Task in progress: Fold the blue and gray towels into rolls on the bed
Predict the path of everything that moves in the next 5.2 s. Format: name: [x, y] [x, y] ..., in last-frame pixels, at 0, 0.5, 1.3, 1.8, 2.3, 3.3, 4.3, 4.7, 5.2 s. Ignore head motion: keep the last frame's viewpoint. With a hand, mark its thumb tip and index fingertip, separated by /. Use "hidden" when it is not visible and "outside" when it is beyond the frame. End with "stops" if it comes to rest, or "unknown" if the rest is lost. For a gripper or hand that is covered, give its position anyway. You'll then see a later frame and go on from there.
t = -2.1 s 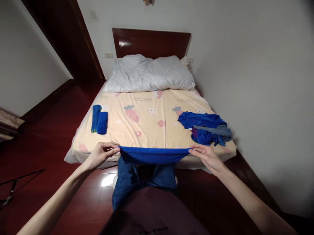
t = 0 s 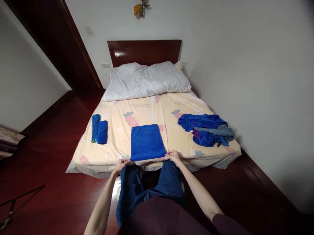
left hand: [132, 161]/[130, 163] [134, 135]/[131, 141] [136, 127]/[134, 125] [144, 137]/[143, 131] [138, 154]/[137, 147] [131, 158]/[131, 158] [132, 157]/[134, 155] [132, 153]/[133, 154] [133, 153]/[132, 154]
right hand: [165, 154]/[168, 155] [159, 135]/[161, 135] [153, 124]/[154, 122] [150, 136]/[150, 130] [164, 150]/[167, 145] [165, 155]/[166, 155] [165, 155]/[161, 152] [163, 150]/[164, 152] [163, 148]/[163, 150]

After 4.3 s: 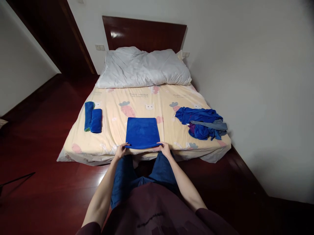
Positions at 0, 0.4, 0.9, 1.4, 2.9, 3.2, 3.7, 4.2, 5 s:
right hand: [160, 146]/[157, 143] [159, 141]/[159, 143] [159, 140]/[159, 142] [159, 141]/[159, 142] [158, 140]/[160, 142] [159, 140]/[160, 140] [156, 146]/[153, 141] [157, 143]/[153, 140] [159, 144]/[158, 145]

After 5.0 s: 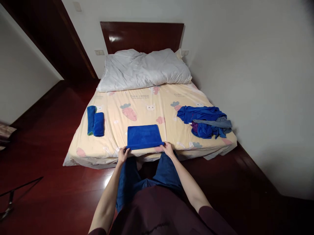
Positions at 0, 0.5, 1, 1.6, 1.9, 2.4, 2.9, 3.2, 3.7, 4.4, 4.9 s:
blue towel: [144, 137] [144, 138] [145, 138] [145, 137] [144, 136] [143, 141] [144, 142] [143, 142] [143, 141] [143, 142] [143, 144]
left hand: [128, 149]/[130, 149] [129, 146]/[129, 148] [129, 145]/[128, 146] [132, 151]/[135, 143] [132, 147]/[135, 141] [128, 153]/[132, 147] [127, 147]/[127, 145] [127, 147]/[125, 145] [126, 147]/[126, 146] [129, 151]/[132, 143] [125, 153]/[131, 147]
right hand: [161, 145]/[161, 145] [161, 142]/[163, 145] [161, 140]/[162, 143] [159, 148]/[157, 141] [161, 145]/[157, 140] [165, 150]/[160, 145] [161, 145]/[162, 148] [160, 143]/[161, 146] [160, 143]/[163, 144] [158, 147]/[154, 141] [163, 149]/[157, 144]

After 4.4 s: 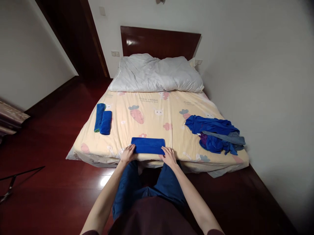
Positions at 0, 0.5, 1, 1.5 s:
left hand: [132, 154]/[137, 145] [129, 156]/[135, 149] [131, 148]/[131, 147] [131, 147]/[131, 145]
right hand: [163, 154]/[160, 148] [168, 156]/[163, 151] [166, 149]/[167, 152] unknown

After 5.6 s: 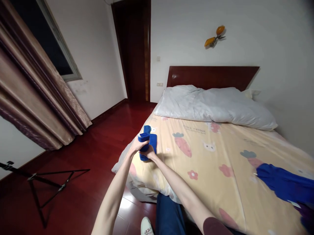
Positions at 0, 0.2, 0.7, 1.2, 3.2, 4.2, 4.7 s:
blue towel with white tag: [281, 181] [281, 181] [281, 181] [281, 181] [304, 184] outside outside
left hand: [149, 141]/[147, 139] [149, 142]/[147, 140] [150, 143]/[148, 142] [148, 141]/[138, 133] [225, 234]/[223, 221] outside unknown
right hand: [139, 150]/[143, 147] [140, 151]/[143, 148] [141, 153]/[144, 150] [150, 152]/[159, 144] [302, 200]/[288, 190] outside outside

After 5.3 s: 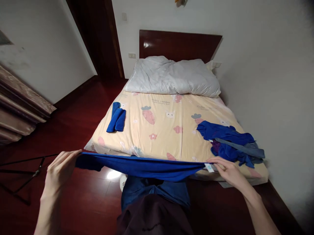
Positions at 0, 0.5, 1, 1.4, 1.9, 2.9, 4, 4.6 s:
blue towel with white tag: [146, 167] [160, 144] [161, 167] [165, 134] [161, 125] [162, 135] [160, 134] [163, 135]
left hand: [78, 158]/[87, 151] [92, 140]/[95, 138] [95, 147]/[97, 146] [115, 111]/[116, 111] [123, 126]/[124, 125] [130, 142]/[131, 138] [142, 135]/[139, 130] [136, 135]/[132, 129]
right hand: [212, 163]/[207, 163] [235, 153]/[229, 150] [244, 167]/[242, 166] [224, 130]/[225, 128] [205, 137]/[206, 136] [196, 150]/[193, 145] [178, 139]/[181, 135] [193, 144]/[196, 139]

